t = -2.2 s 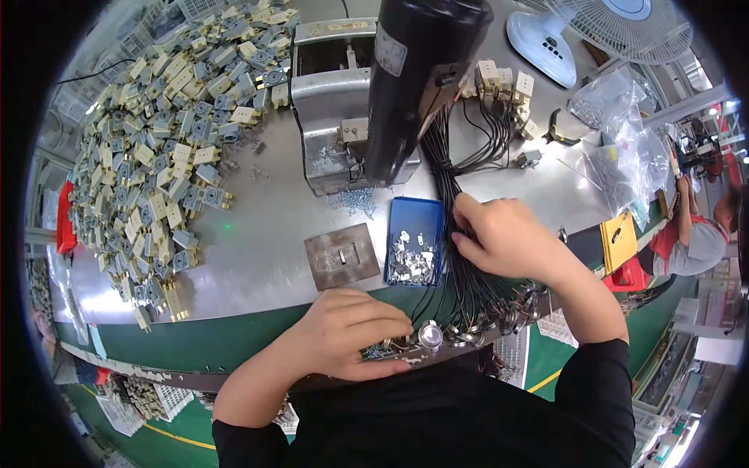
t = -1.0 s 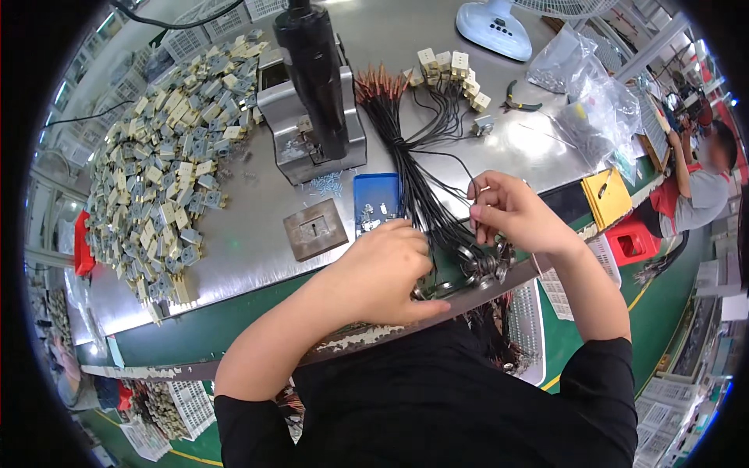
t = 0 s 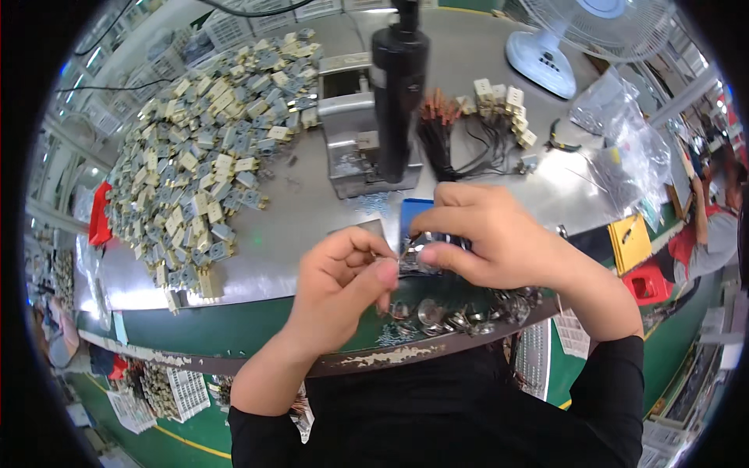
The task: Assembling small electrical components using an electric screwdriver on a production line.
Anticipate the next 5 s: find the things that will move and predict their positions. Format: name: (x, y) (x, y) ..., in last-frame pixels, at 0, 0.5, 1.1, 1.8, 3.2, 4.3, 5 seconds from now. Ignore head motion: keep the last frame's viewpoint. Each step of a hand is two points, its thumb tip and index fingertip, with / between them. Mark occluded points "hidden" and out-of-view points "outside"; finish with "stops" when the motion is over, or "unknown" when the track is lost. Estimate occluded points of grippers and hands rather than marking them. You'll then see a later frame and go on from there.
round metal cap with black lead: (405, 255) (347, 240) (355, 254) (362, 261) (354, 237) (380, 280) (374, 278)
gray and cream switch body: hidden hidden hidden hidden hidden (304, 249) (342, 241)
left hand: (396, 270)/(393, 258) (336, 246)/(337, 242) (356, 262)/(374, 239) (383, 283)/(350, 265) (365, 251)/(355, 232) (302, 267)/(291, 246) (348, 255)/(341, 229)
right hand: (430, 252)/(426, 230) (368, 237)/(361, 232) (371, 248)/(372, 241) (374, 252)/(376, 246) (391, 257)/(362, 235) (433, 242)/(422, 236) (434, 242)/(423, 226)

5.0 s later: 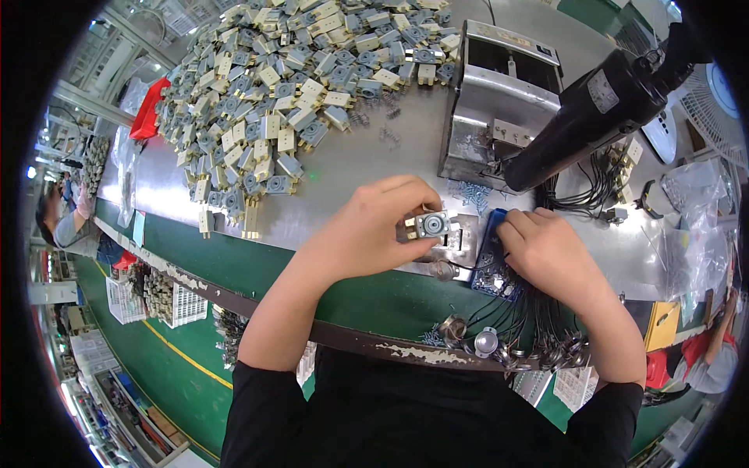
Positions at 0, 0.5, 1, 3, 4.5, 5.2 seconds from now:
round metal cap with black lead: (442, 270) (477, 283) (462, 269) (450, 225) (449, 239) (450, 239)
left hand: (431, 241)/(435, 212) (430, 257)/(441, 218) (446, 251)/(450, 233) (451, 246)/(458, 209) (453, 258)/(455, 230) (451, 259)/(449, 230)
right hand: (515, 256)/(513, 239) (532, 249)/(528, 237) (527, 257)/(514, 243) (484, 240)/(476, 227) (484, 231)/(473, 219) (470, 236)/(467, 220)

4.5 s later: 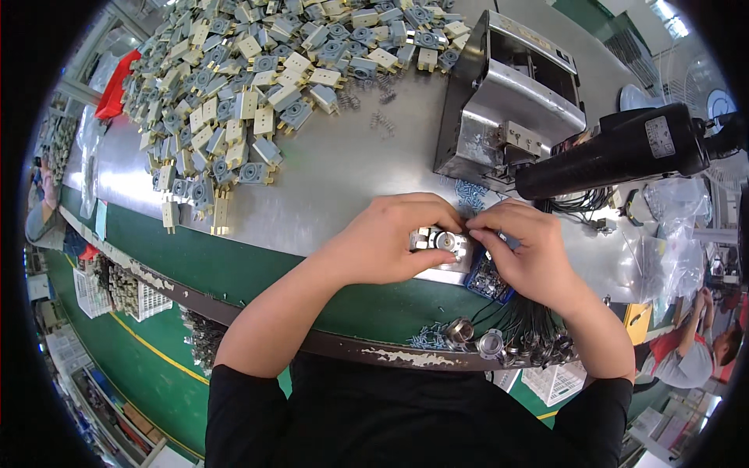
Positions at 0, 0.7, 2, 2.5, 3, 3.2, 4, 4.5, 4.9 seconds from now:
black electric screwdriver: (614, 152) (614, 152) (641, 106) (634, 102) (634, 103) (634, 105) (599, 201) (583, 228) (583, 231)
right hand: (482, 234)/(472, 222) (468, 240)/(466, 222) (714, 137)/(615, 44) (706, 133)/(602, 44) (709, 138)/(600, 55) (709, 143)/(598, 57) (694, 262)/(547, 80) (661, 323)/(544, 164) (677, 296)/(546, 123)

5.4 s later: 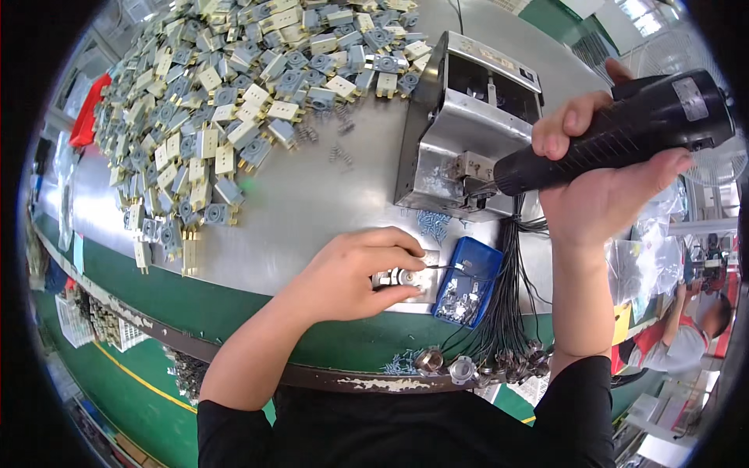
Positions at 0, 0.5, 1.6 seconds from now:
black electric screwdriver: (618, 132) (603, 125) (500, 246)
round metal cap with black lead: (404, 276) (405, 278) (421, 274)
gray and cream switch body: (386, 278) (386, 279) (407, 277)
right hand: (702, 176)/(593, 58) (685, 165)/(568, 66) (635, 329)/(467, 92)

